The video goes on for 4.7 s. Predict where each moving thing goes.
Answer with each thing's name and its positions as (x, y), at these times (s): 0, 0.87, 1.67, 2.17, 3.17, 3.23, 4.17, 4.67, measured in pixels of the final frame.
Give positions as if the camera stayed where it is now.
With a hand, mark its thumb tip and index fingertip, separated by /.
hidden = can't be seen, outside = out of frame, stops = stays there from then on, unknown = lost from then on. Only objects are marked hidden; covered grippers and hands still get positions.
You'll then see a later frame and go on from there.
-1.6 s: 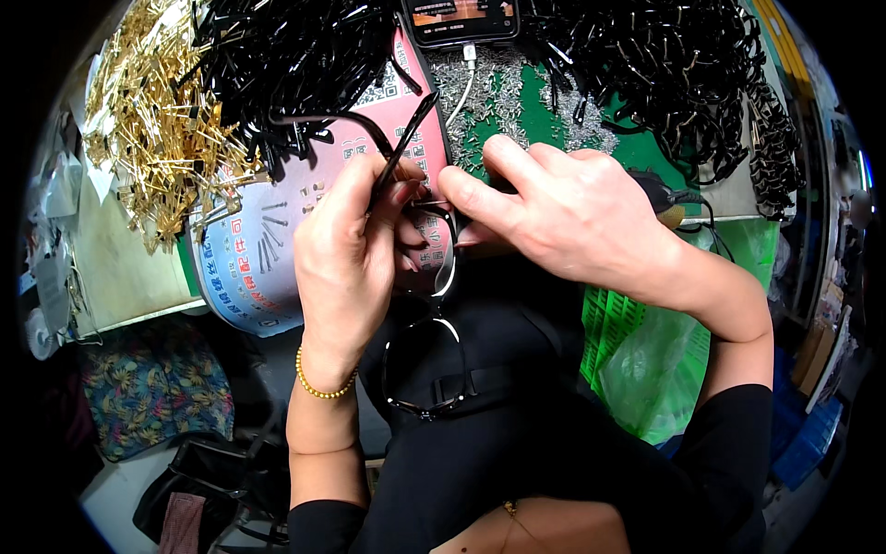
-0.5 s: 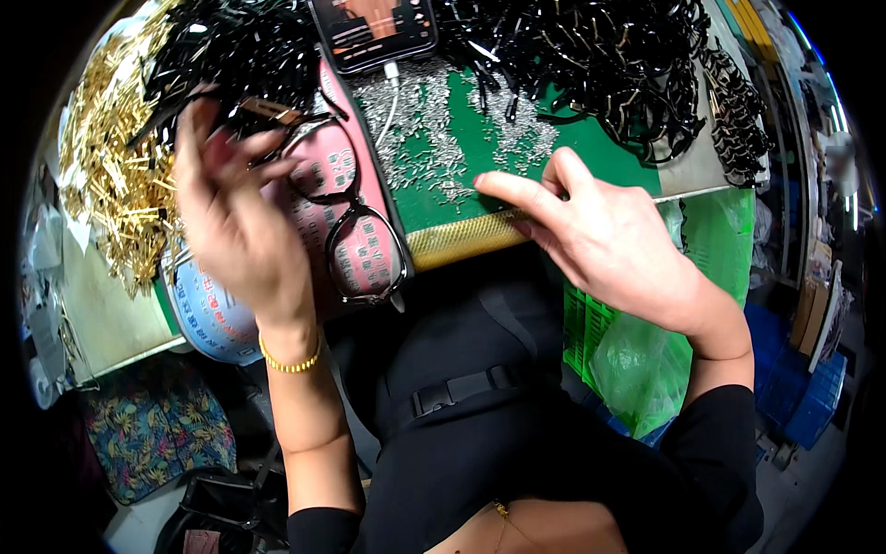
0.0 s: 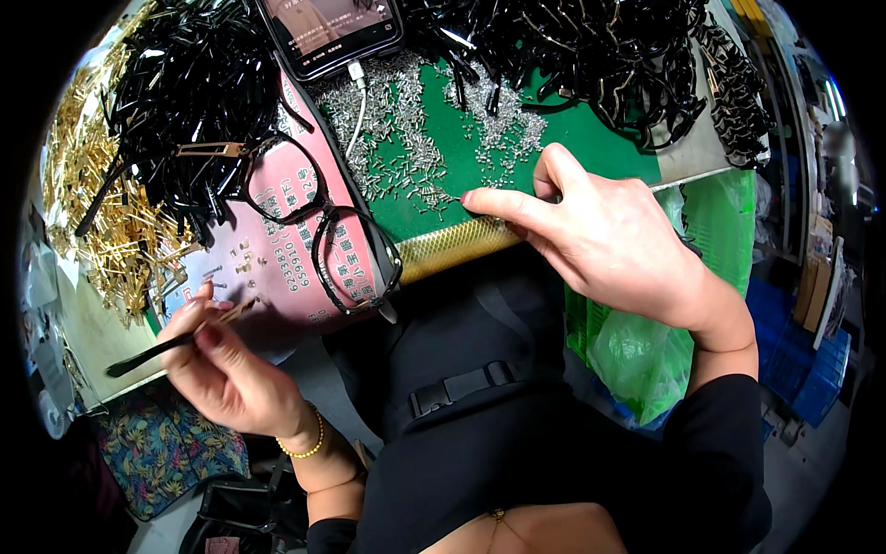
black eyeglass frame: (325, 208) (286, 185) (283, 176) (293, 179) (296, 182) (299, 183) (304, 181) (306, 177)
black and gold temple arm: (163, 152) (151, 119) (137, 124) (160, 118) (166, 114) (173, 114) (180, 93) (175, 100)
black and gold temple arm: (187, 339) (309, 355) (294, 349) (298, 351) (296, 347) (296, 347) (321, 371) (331, 374)
left hand: (204, 315)/(202, 297) (351, 300)/(334, 308) (336, 295)/(322, 303) (345, 295)/(324, 298) (343, 297)/(324, 301) (344, 298)/(322, 303) (340, 293)/(333, 293) (344, 290)/(330, 289)
right hand: (532, 225)/(483, 198) (537, 222)/(469, 182) (530, 225)/(452, 187) (507, 235)/(445, 195) (532, 232)/(452, 191) (529, 240)/(447, 200) (458, 276)/(377, 255) (450, 277)/(377, 253)

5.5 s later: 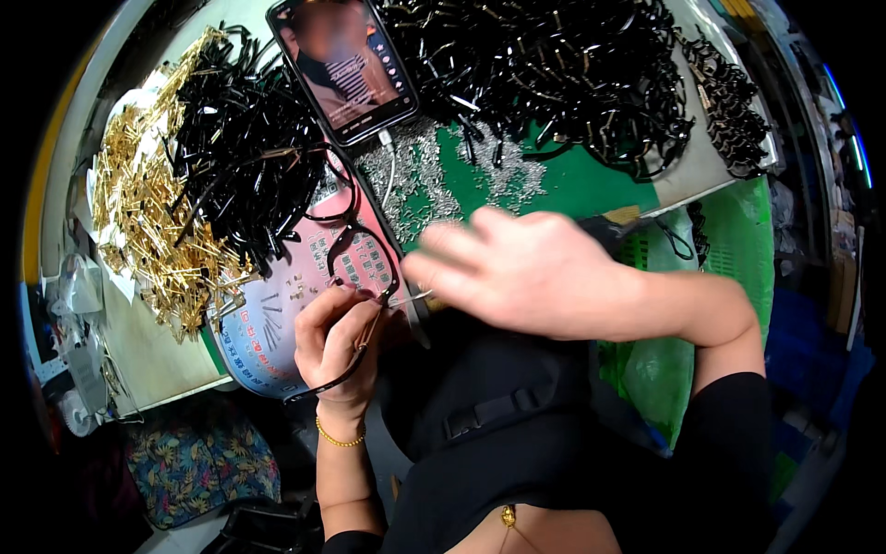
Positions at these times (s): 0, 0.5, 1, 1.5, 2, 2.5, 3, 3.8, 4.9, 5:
black eyeglass frame: (349, 222) (222, 319) (159, 384) stops
black and gold temple arm: (249, 158) (173, 257) (142, 320) stops
black and gold temple arm: (354, 360) (209, 369) (134, 366) stops
electric screwdriver: (574, 242) (627, 224) (671, 209) (674, 233) (656, 270) (588, 271) (552, 275) (579, 277) (576, 269) (560, 304)
gold metal temple piece: hidden hidden hidden (169, 306) (269, 274) (488, 306) (479, 315) (486, 304) (411, 275) (408, 271)
black temple tip: hidden hidden (621, 125) (659, 172) (597, 238) (581, 240) (548, 265) (521, 253) (420, 209) (417, 197)
left hand: (379, 313)/(365, 317) (138, 335)/(139, 342) (199, 306)/(189, 303) (167, 308)/(169, 302) (282, 284)/(273, 272) (485, 319)/(485, 294) (483, 319)/(483, 306) (470, 313)/(475, 300) (414, 289)/(420, 265) (416, 285)/(421, 262)
right hand: (471, 269)/(450, 247) (486, 100)/(490, 86) (612, 136)/(618, 131) (655, 175)/(642, 158) (613, 265)/(612, 241) (520, 275)/(527, 258) (492, 289)/(505, 279) (533, 287)/(533, 252) (534, 265)/(484, 227) (505, 281)/(459, 238)

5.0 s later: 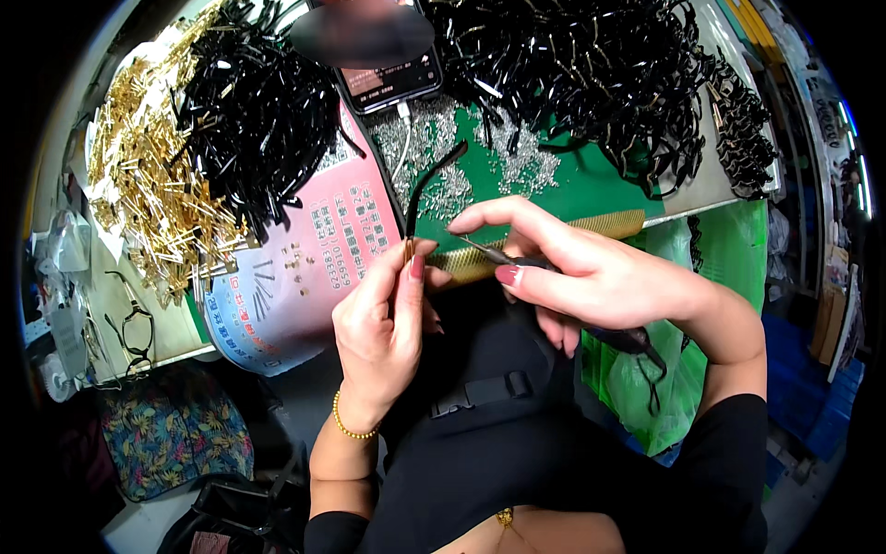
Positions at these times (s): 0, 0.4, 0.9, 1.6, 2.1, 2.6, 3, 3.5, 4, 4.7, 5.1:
electric screwdriver: (565, 298) (533, 309) (472, 218) (398, 209) (662, 234) (641, 218) (616, 229) (596, 266) (593, 261) (595, 270) (584, 282)
gold metal temple piece: (410, 252) (417, 251) (317, 283) (212, 306) (208, 300) (204, 293) (202, 284) (373, 352) (384, 353) (399, 355) (413, 331)
black temple tip: (426, 177) (435, 177) (289, 239) (230, 267) (210, 281) (233, 261) (235, 260) (380, 404) (462, 383) (400, 402) (504, 371)
gold metal temple piece: hidden hidden hidden hidden hidden hidden (178, 237) (457, 276) (494, 315) (499, 279) (506, 301)
black temple tip: hidden hidden hidden (336, 207) (615, 199) (618, 199) (587, 217) (599, 248) (596, 242) (604, 247) (559, 276)
left hand: (417, 267)/(424, 244) (423, 270)/(422, 239) (334, 288)/(312, 255) (218, 279)/(209, 280) (209, 270)/(190, 246) (194, 252)/(161, 223) (179, 251)/(164, 212) (433, 282)/(431, 238) (478, 316)/(484, 291) (464, 292)/(453, 267) (506, 312)/(506, 298)
right hand: (512, 270)/(468, 222) (486, 277)/(450, 238) (418, 221)/(394, 176) (384, 219)/(352, 182) (621, 210)/(618, 202) (605, 201)/(614, 201) (575, 219)/(584, 218) (538, 287)/(543, 271) (532, 276)/(537, 258) (550, 258)/(556, 254) (525, 291)/(529, 274)

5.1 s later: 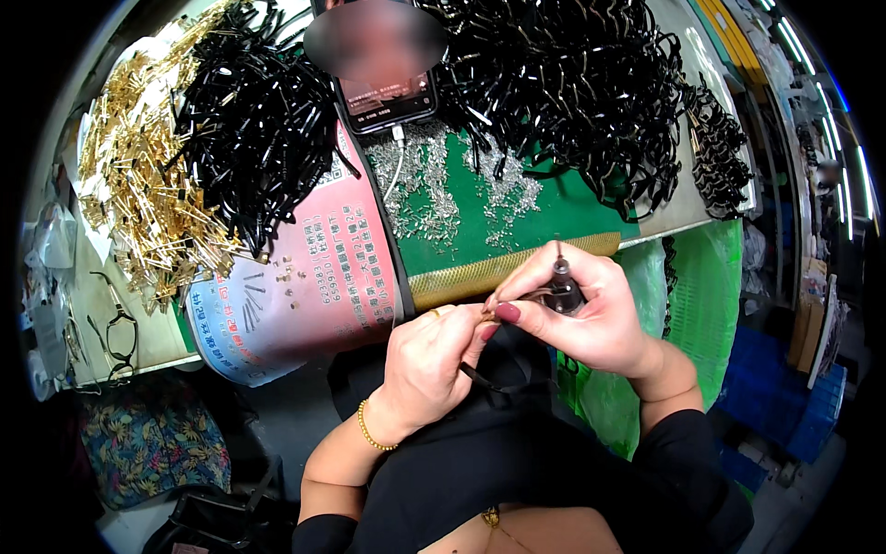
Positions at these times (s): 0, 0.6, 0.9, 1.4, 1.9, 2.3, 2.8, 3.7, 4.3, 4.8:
electric screwdriver: (561, 298) (593, 274) (589, 271) (546, 321) (557, 326) (683, 235) (678, 107) (566, 279) (564, 273) (537, 276)
gold metal temple piece: (399, 344) (415, 316) (412, 330) (398, 320) (421, 333) (281, 354) (297, 345) (264, 316) (243, 295) hidden
black temple tip: (485, 382) (428, 292) (425, 301) (401, 280) (469, 321) (269, 330) (280, 322) (404, 282) (176, 265) (270, 207)
gold metal temple piece: (486, 316) (435, 272) (432, 279) (425, 263) (431, 270) (283, 298) (294, 285) (345, 256) (250, 239) (313, 266)
black temple tip: (537, 292) (425, 206) (422, 217) (428, 199) (453, 224) (241, 253) (243, 246) (357, 200) (155, 242) (335, 202)
black eyeglass frame: hidden hidden hidden hidden hidden hidden hidden (361, 308) (366, 283) (387, 344)
left hand: (486, 326)/(486, 313) (442, 284)/(446, 257) (443, 286)/(449, 270) (431, 277)/(444, 259) (431, 280)/(429, 252) (302, 298)/(304, 268) (307, 297)/(302, 255) (345, 264)/(342, 229) (259, 240)/(269, 216) (341, 250)/(347, 227)
right hand: (505, 307)/(509, 290) (545, 263)/(511, 234) (541, 261)/(505, 232) (492, 291)/(462, 254) (499, 313)/(477, 264) (658, 205)/(666, 190) (650, 86)/(644, 66) (512, 265)/(480, 234) (511, 271)/(465, 242) (498, 292)/(425, 263)

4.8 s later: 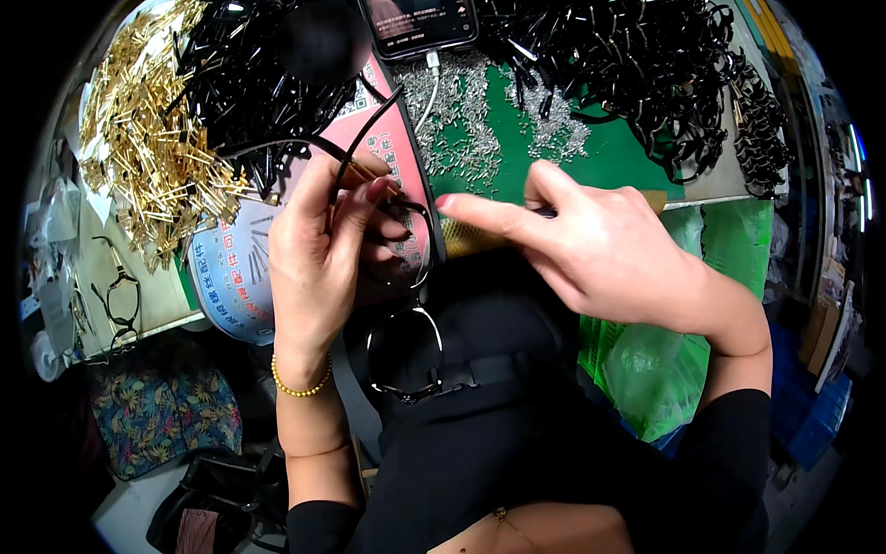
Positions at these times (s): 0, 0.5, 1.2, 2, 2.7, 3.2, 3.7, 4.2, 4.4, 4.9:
electric screwdriver: (588, 229) (566, 221) (563, 212) (576, 194) (608, 214) (609, 215) (609, 215) (573, 237) (578, 236) (589, 235)
gold metal temple piece: hidden hidden hidden hidden (242, 231) (263, 258) (393, 305) (379, 287) (378, 285) (387, 281)
black temple tip: (284, 141) (295, 145) (324, 136) (338, 111) (178, 160) (199, 262) (253, 307) (318, 353) (305, 363) (318, 361)
gold metal temple piece: (332, 208) (339, 211) (353, 200) (368, 190) (303, 95) (303, 95) (284, 76) (297, 59) stops
black temple tip: (360, 134) (373, 132) (405, 126) (399, 125) (218, 76) (218, 76) (191, 78) (206, 59) (202, 68) (210, 62)
black eyeglass frame: (415, 298) (416, 298) (415, 301) (414, 303) (374, 196) (374, 196) (362, 169) (367, 154) stops
left hand: (365, 189)/(373, 164) (370, 188)/(379, 173) (375, 187)/(378, 177) (380, 191)/(381, 176) (176, 220)/(228, 148) (290, 256)/(284, 239) (398, 282)/(389, 287) (403, 275)/(376, 276) (406, 276)/(376, 273) (389, 265)/(383, 268)
right hand: (543, 244)/(464, 205) (512, 242)/(441, 209) (508, 234)/(437, 203) (462, 214)/(426, 173) (562, 213)/(505, 174) (557, 213)/(478, 169) (567, 216)/(499, 172) (532, 248)/(449, 206) (501, 251)/(429, 232) (495, 256)/(428, 237)

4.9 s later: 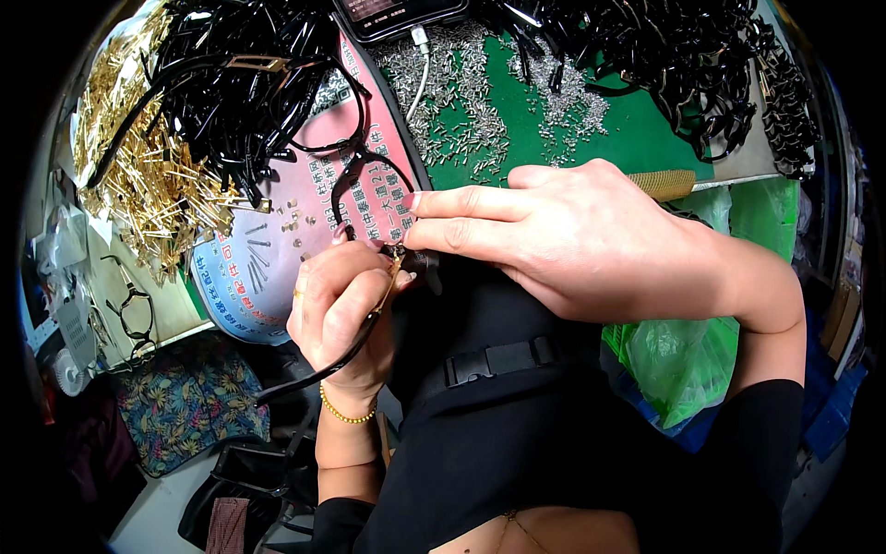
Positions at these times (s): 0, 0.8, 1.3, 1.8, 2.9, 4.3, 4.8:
electric screwdriver: (609, 226) (606, 219) (616, 188) (594, 188) (593, 191) (719, 191) (677, 191)
gold metal temple piece: (388, 284) (392, 281) (358, 280) (372, 281) (363, 276) hidden hidden
black temple tip: (321, 373) (357, 365) (330, 367) (305, 368) (293, 340) hidden hidden
black temple tip: (138, 108) (136, 129) (137, 110) (132, 116) (138, 117) hidden hidden
black eyeglass frame: (354, 152) (349, 154) (355, 152) (353, 154) (341, 159) (123, 334) (123, 334)
black temple tip: hidden hidden hidden hidden hidden (719, 100) (661, 164)
left hand: (391, 265)/(381, 273) (385, 262)/(383, 261) (387, 272)/(361, 260) (386, 269)/(372, 269) (372, 253)/(360, 255) (168, 256)/(160, 248) (180, 270)/(172, 265)
right hand: (504, 250)/(428, 235) (501, 247)/(432, 234) (494, 250)/(415, 234) (472, 245)/(434, 224) (456, 241)/(439, 218) (708, 115)/(703, 103) (639, 176)/(661, 160)

